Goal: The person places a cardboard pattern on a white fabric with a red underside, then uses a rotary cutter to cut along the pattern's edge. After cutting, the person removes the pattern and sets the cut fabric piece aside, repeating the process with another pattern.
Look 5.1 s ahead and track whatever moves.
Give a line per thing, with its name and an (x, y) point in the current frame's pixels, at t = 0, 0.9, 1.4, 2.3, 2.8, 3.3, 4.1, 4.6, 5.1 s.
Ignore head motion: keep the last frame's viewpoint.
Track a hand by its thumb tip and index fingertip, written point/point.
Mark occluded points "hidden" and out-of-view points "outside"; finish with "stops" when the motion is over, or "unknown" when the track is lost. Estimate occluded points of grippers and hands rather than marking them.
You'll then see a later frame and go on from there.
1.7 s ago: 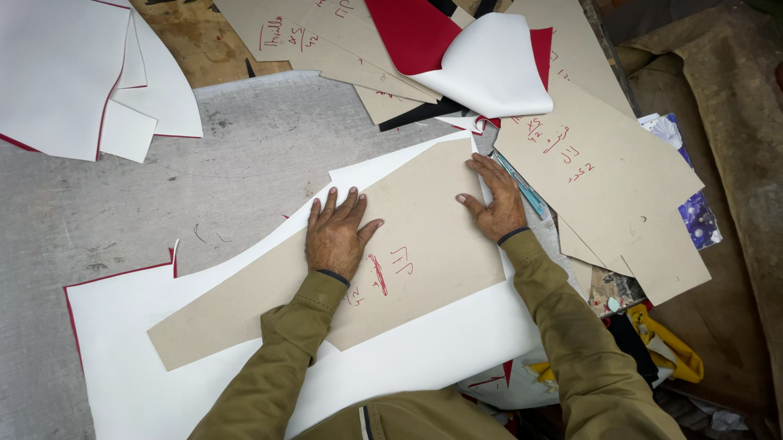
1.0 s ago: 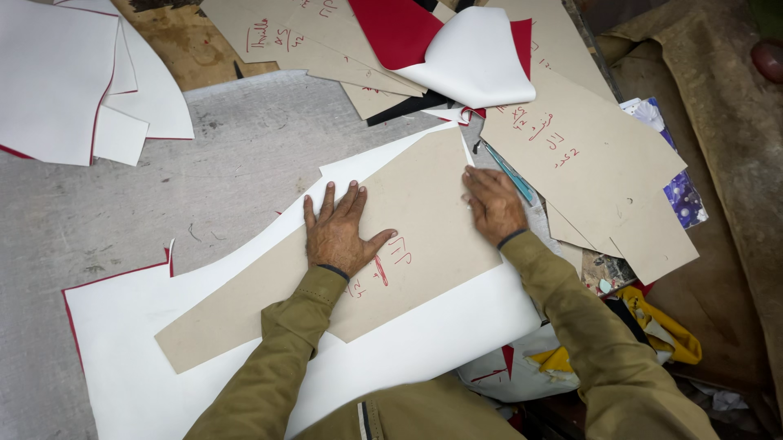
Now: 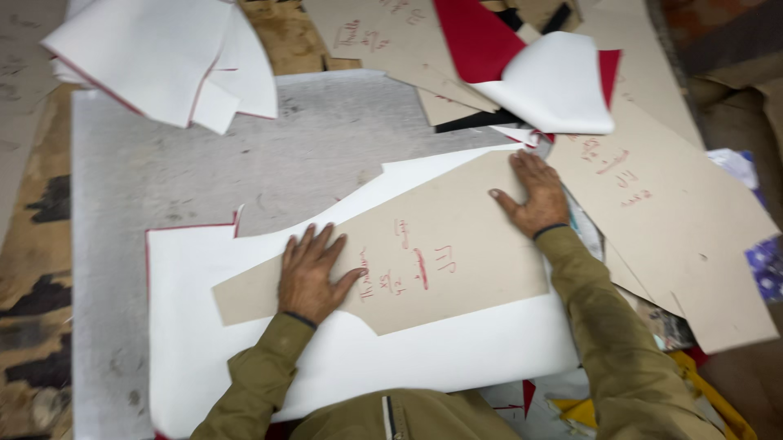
tapered cardboard pattern with red writing: (410, 251) (402, 256) (403, 254) (404, 246) (405, 239) (404, 243) (402, 245) (393, 247) (395, 245)
folded red and white fabric piece: (532, 76) (532, 76) (532, 76) (532, 76) (537, 66) (520, 14) (599, 59) stops
teal cutter knife: (573, 214) (573, 214) (573, 214) (573, 214) (573, 214) (573, 214) (559, 202) (566, 221) (529, 163)
left hand: (364, 271)/(341, 235) (259, 314)/(233, 285) (257, 316)/(231, 287) (370, 273)/(356, 250) (459, 271)/(496, 201) (458, 271)/(497, 202) (494, 267)/(507, 204) (496, 253)/(511, 162) (494, 253)/(510, 155)
right hand: (482, 186)/(507, 144) (479, 190)/(500, 151) (479, 189)/(500, 150) (485, 186)/(507, 150) (512, 154)/(525, 124) outside (563, 226)/(571, 210) (560, 232)/(570, 215) (520, 161)/(524, 138)

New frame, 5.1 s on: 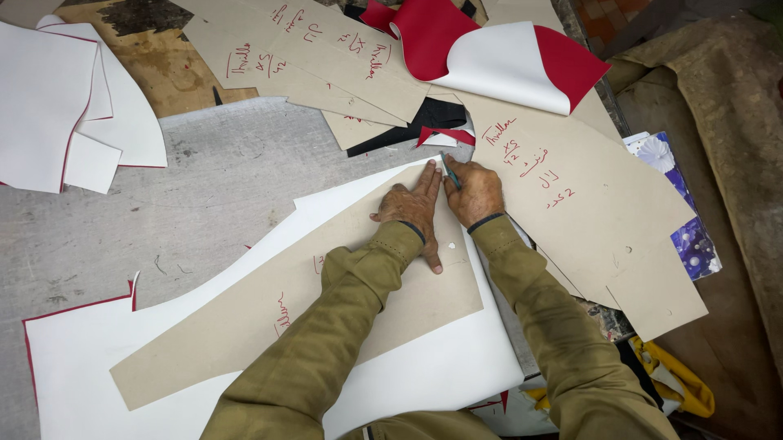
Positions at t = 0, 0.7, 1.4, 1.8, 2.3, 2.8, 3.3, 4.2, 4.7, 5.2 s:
tapered cardboard pattern with red writing: (324, 284) (327, 285) (333, 286) (329, 286) (325, 293) (326, 301) (318, 299) (309, 304) stops
teal cutter knife: (453, 176) (462, 224) (484, 328) (493, 339) (458, 278) (459, 274) (463, 275) (457, 280) (456, 281) (495, 261)
thin red and white fabric strip: hidden (462, 231) (462, 231) (462, 231) (462, 231) (462, 231) (462, 231) (462, 231) (462, 231) (486, 223)
left hand: (430, 276)/(433, 169) (432, 276)/(433, 166) (431, 278)/(430, 171) (431, 276)/(431, 170) (424, 271)/(432, 172) (204, 383)/(186, 331) (174, 385)/(166, 344) (166, 380)/(155, 341) (163, 378)/(151, 339) (156, 381)/(146, 342)
right hand: (443, 176)/(442, 151) (460, 231)/(458, 209) (483, 330)/(485, 305) (493, 342)/(492, 318) (448, 268)/(452, 249) (448, 267)/(453, 249) (449, 268)/(453, 250) (444, 279)/(439, 256) (442, 283)/(436, 253) (476, 266)/(478, 236)

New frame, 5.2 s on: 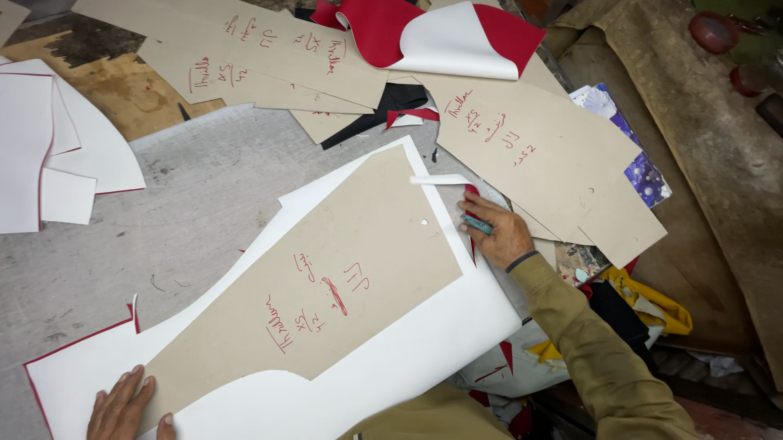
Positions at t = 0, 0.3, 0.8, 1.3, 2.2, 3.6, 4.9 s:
tapered cardboard pattern with red writing: (318, 281) (321, 284) (324, 284) (368, 248) (368, 248) (318, 279) (318, 284)
teal cutter knife: (477, 224) (500, 223) (501, 241) (486, 232) hidden (457, 245) (472, 207)
thin red and white fabric strip: (462, 183) (478, 198) (433, 205) (433, 205) (473, 244) (148, 437) (143, 434)
left hand: (172, 399)/(155, 364) (174, 399)/(154, 365) (182, 393)/(155, 360) (302, 310)/(293, 281) (477, 234)/(472, 225) (142, 423)/(119, 412) (189, 411)/(150, 400)
right hand: (461, 231)/(457, 203) (483, 233)/(481, 206) (486, 252)/(483, 231) (472, 247)/(472, 232) (504, 270)/(489, 258) (442, 244)/(437, 223) (446, 206)/(440, 206)

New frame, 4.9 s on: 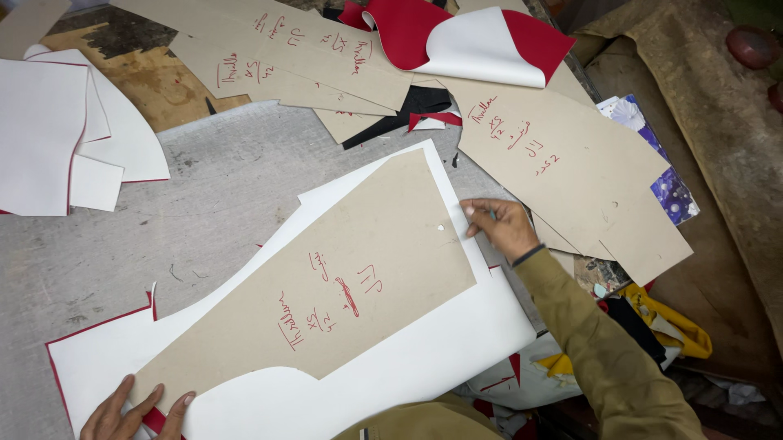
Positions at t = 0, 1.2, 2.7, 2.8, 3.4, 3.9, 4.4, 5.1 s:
tapered cardboard pattern with red writing: (333, 284) (332, 285) (317, 289) (316, 290) (320, 288) (334, 271) (344, 252) (348, 245)
teal cutter knife: (492, 215) (488, 194) (453, 215) (453, 215) (453, 216) (451, 220) (454, 226) (452, 228)
thin red and white fabric strip: (155, 420) (155, 421) (158, 432) (158, 433) (136, 437) stops
left hand: (199, 401)/(162, 387) (193, 403)/(158, 392) (192, 403)/(164, 391) (193, 402)/(164, 390) (212, 352)/(194, 344) (401, 177)/(381, 156) (401, 185)/(386, 165) (402, 188)/(389, 165)
right hand: (465, 214)/(458, 213) (457, 195)/(453, 193) (439, 213)/(435, 195) (438, 213)/(435, 195) (438, 210)/(432, 193) (440, 215)/(436, 198) (443, 220)/(438, 203) (443, 220)/(438, 205)

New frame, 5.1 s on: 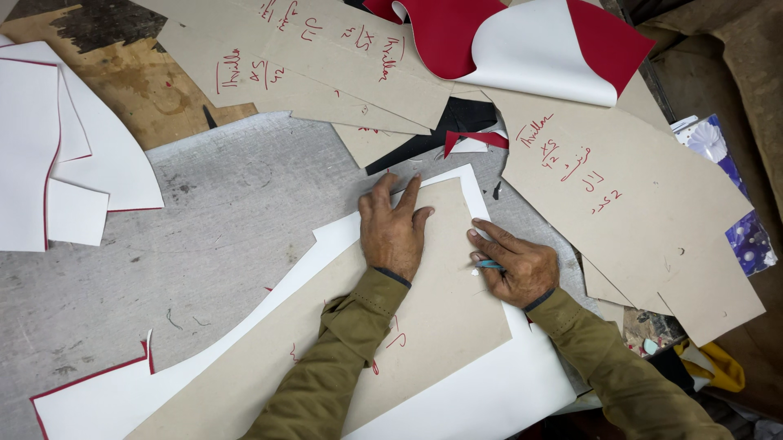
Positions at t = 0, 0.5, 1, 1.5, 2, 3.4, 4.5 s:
tapered cardboard pattern with red writing: (379, 328) (359, 325) (344, 328) (353, 324) (355, 320) stops
teal cutter knife: (487, 264) (486, 261) (489, 260) (495, 252) (499, 247) (492, 251) (491, 252)
left hand: (431, 214)/(418, 187) (441, 219)/(421, 189) (433, 244)/(421, 219) outside outside/(176, 434) outside/(170, 434) (228, 426)/(194, 396)

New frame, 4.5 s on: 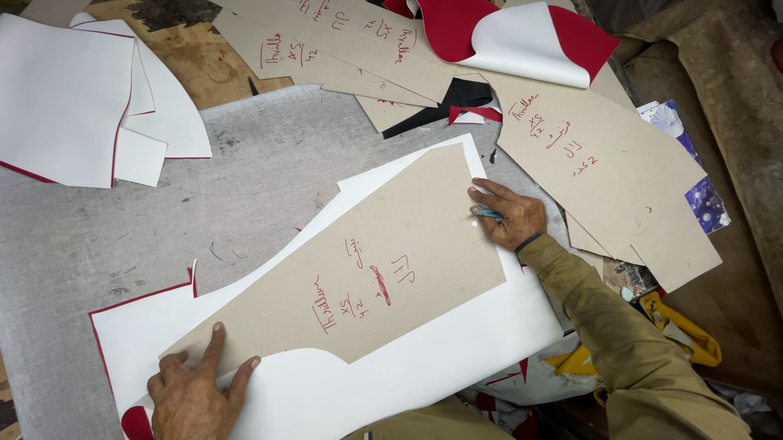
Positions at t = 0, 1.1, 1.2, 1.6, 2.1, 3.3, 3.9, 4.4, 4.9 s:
teal cutter knife: (488, 214) (464, 180) (464, 178) (465, 177) (463, 178) (465, 177) stops
left hand: (250, 367)/(218, 342) (262, 357)/(222, 324) (262, 357)/(223, 324) (262, 357)/(223, 324) (262, 359)/(226, 325) (261, 357)/(225, 325) (264, 358)/(226, 324) (263, 357)/(224, 325) (217, 364)/(221, 321)
right hand: (474, 209)/(471, 192) (443, 180)/(445, 160) (443, 179)/(444, 158) (444, 179)/(447, 159) (441, 179)/(441, 155) (440, 181)/(445, 157) (436, 181)/(441, 154) (439, 180)/(445, 156) (441, 174)/(446, 155)

